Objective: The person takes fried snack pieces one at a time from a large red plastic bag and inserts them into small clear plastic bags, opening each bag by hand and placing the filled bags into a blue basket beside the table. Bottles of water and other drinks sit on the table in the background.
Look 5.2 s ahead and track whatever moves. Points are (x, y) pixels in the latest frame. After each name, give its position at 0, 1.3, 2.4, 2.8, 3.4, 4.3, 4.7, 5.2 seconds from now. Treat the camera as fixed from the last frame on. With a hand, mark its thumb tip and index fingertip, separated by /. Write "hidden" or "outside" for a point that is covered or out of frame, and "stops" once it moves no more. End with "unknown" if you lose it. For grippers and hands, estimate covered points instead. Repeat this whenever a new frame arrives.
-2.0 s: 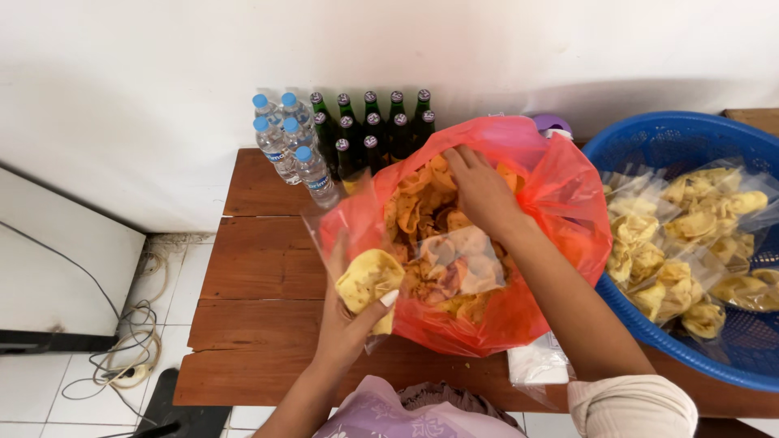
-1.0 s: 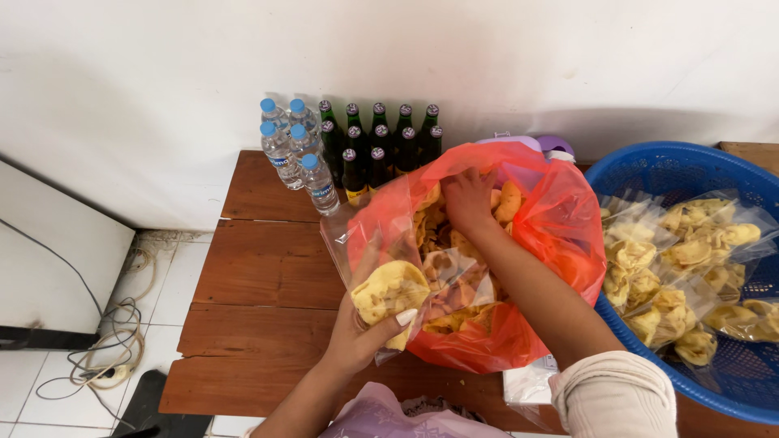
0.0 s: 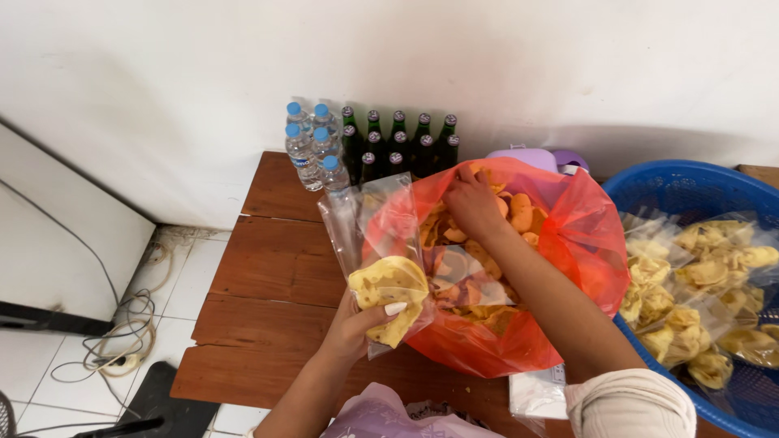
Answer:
small clear plastic bag with fried snack: (385, 275) (421, 299) (395, 329) (386, 348) (373, 354) (393, 352) (447, 327) (466, 354)
yellow fried snack piece: hidden hidden (456, 306) (456, 306) (456, 306) (517, 296) (533, 295) (551, 297)
left hand: (393, 310)/(399, 268) (413, 322)/(430, 297) (396, 345)/(398, 284) (391, 361)/(391, 308) (371, 374)/(394, 335) (380, 387)/(420, 334) (446, 344)/(461, 325) (453, 373)/(467, 328)
right hand: (447, 199)/(443, 194) (513, 223)/(519, 206) (486, 305)/(493, 277) (475, 381)/(487, 310) (521, 358)/(528, 333) (548, 303)/(527, 271) (545, 305)/(542, 269) (573, 315)/(562, 276)

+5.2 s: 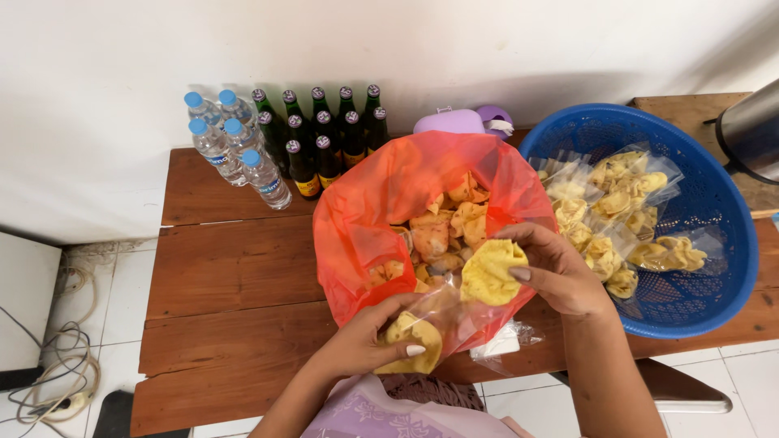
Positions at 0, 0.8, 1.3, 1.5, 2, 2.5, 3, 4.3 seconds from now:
small clear plastic bag with fried snack: (426, 328) (423, 307) (429, 294) (440, 290) (442, 294) (441, 317) (427, 342) (435, 304)
yellow fried snack piece: (493, 271) (469, 265) (475, 264) (484, 259) (453, 270) (448, 292) (433, 318) (426, 282)
left hand: (417, 350)/(424, 302) (420, 327)/(418, 286) (415, 320)/(410, 270) (423, 320)/(420, 271) (433, 321)/(428, 268) (432, 320)/(444, 295) (438, 360)/(437, 297) (471, 316)/(431, 253)
right hand: (514, 273)/(501, 239) (494, 265)/(480, 239) (504, 277)/(507, 252) (515, 279)/(514, 255) (479, 266)/(473, 257) (461, 267)/(463, 279) (452, 314)/(442, 304) (463, 304)/(451, 276)

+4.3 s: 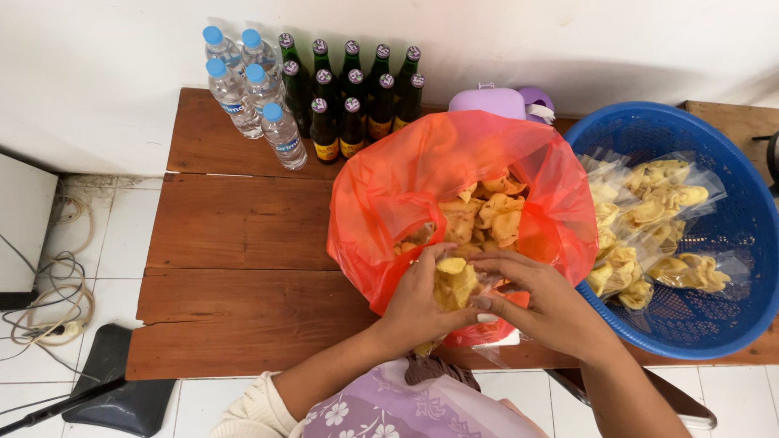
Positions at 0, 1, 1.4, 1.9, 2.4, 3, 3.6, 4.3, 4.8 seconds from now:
small clear plastic bag with fried snack: (452, 297) (460, 309) (471, 320) (438, 343) (436, 319) (446, 313) (459, 339) (708, 251) (706, 244)
yellow fried snack piece: (454, 281) (478, 280) (485, 297) (434, 317) (441, 301) (452, 294) (471, 320) (733, 241) (719, 241)
left hand: (488, 315)/(453, 243) (447, 336)/(453, 286) (459, 369)/(462, 298) (455, 338)/(461, 305) (436, 281)/(452, 281) (443, 261)/(464, 272) (478, 290)/(482, 299) (478, 266)/(501, 275) (485, 277)/(505, 282)
right hand: (482, 303)/(472, 270) (496, 294)/(496, 271) (504, 308)/(511, 286) (453, 323)/(443, 308) (471, 300)/(480, 311) (475, 278)/(468, 279) (502, 310)/(498, 323) outside/(769, 236) (677, 297)/(687, 293)

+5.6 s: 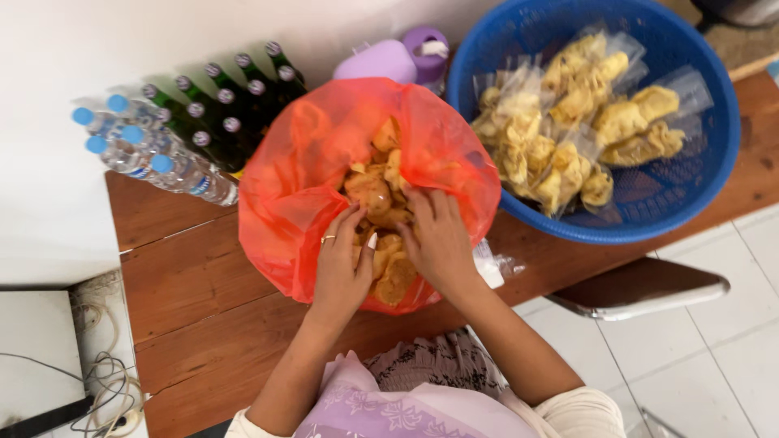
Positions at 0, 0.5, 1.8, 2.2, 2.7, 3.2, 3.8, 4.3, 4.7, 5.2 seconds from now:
small clear plastic bag: (376, 198) (376, 198) (427, 234) (410, 265) (411, 264) (409, 243) (411, 264) (392, 266) (389, 249) (402, 252)
left hand: (370, 239)/(362, 209) (319, 256)/(297, 227) (402, 260)/(405, 249) (390, 266)/(412, 252) (393, 264)/(410, 252) (397, 265)/(401, 249) (408, 271)/(404, 272) (381, 253)/(380, 240) (375, 232)/(367, 205) (397, 234)/(392, 205)
right hand: (401, 225)/(408, 192) (400, 223)/(408, 187) (412, 259)/(401, 237) (420, 253)/(410, 232) (422, 250)/(412, 231) (412, 257)/(401, 237) (439, 287)/(406, 269) (440, 268)/(419, 256) (412, 279)/(394, 250) (424, 276)/(433, 264)

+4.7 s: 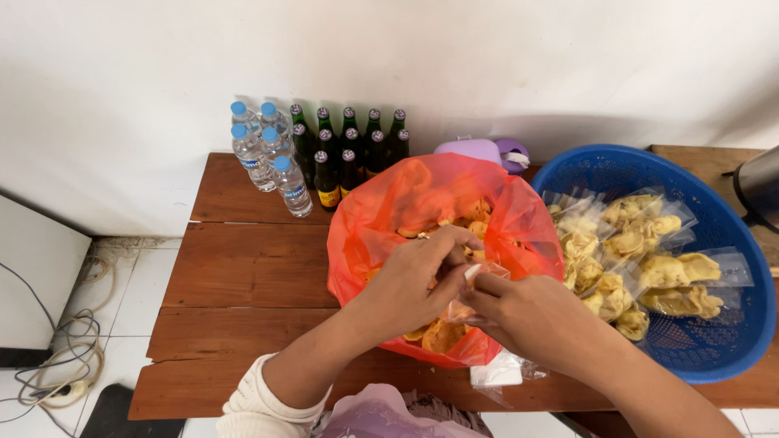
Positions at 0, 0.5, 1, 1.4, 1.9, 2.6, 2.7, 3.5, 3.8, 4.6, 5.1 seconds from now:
small clear plastic bag: (470, 292) (473, 300) (435, 288) (438, 275) (420, 290) (371, 311) (376, 314) (402, 317) (423, 329) (432, 340) (436, 345)
large curled fried snack piece: (441, 241) (441, 241) (441, 241) (441, 241) (441, 241) (441, 241) (439, 244) (487, 228) (487, 238) (467, 266) (474, 283)
left hand: (471, 271)/(474, 247) (487, 280)/(494, 254) (445, 320)/(459, 247) (423, 315)/(421, 255) (409, 334)/(414, 239) (378, 349)/(395, 268) (381, 358)/(397, 275) (400, 362)/(427, 285) (412, 377)/(445, 304) (411, 324)/(430, 302) (419, 326)/(440, 296)
right hand: (472, 328)/(464, 297) (477, 332)/(487, 325) (464, 319)/(474, 313) (479, 282)/(474, 274) (452, 312)/(461, 309) (438, 270)/(436, 245) (435, 270)/(423, 243) (515, 239)/(483, 202) (499, 261)/(477, 207) (470, 283)/(445, 252) (468, 287)/(453, 265)

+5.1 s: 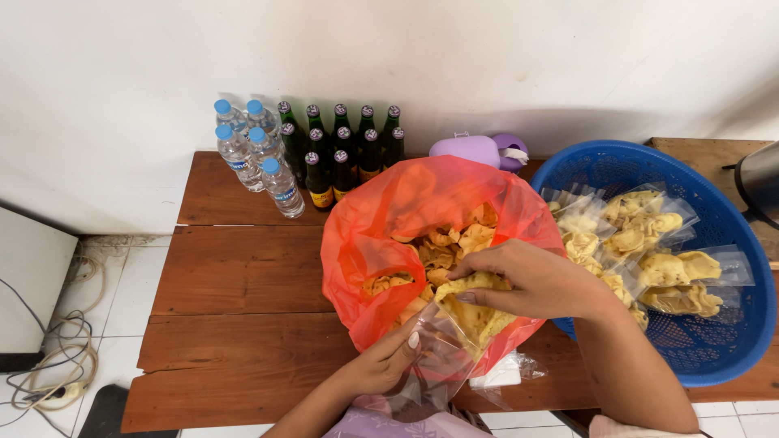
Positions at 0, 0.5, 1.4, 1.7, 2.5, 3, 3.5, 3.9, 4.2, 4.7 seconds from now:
small clear plastic bag: (435, 355) (436, 362) (425, 351) (418, 356) (409, 369) (412, 368) (412, 356) (421, 341) (421, 340) (420, 347)
large curled fried snack piece: (476, 308) (485, 316) (430, 293) (423, 294) (430, 306) (438, 298) (457, 256) (472, 232) (462, 241) (441, 266)
left hand: (417, 338)/(438, 303) (420, 339)/(437, 300) (431, 329)/(437, 302) (423, 318)/(427, 288) (432, 323)/(438, 325) (428, 325)/(438, 320) (430, 314)/(440, 301) (438, 290)/(441, 271) (433, 289)/(435, 268) (436, 301)/(433, 269)
right hand: (468, 301)/(451, 276) (477, 306)/(465, 286) (434, 306)/(424, 264) (437, 306)/(422, 267) (444, 317)/(428, 296) (430, 315)/(434, 295) (444, 267)/(440, 259) (462, 229)/(460, 223) (457, 234)/(461, 226) (440, 264)/(445, 258)

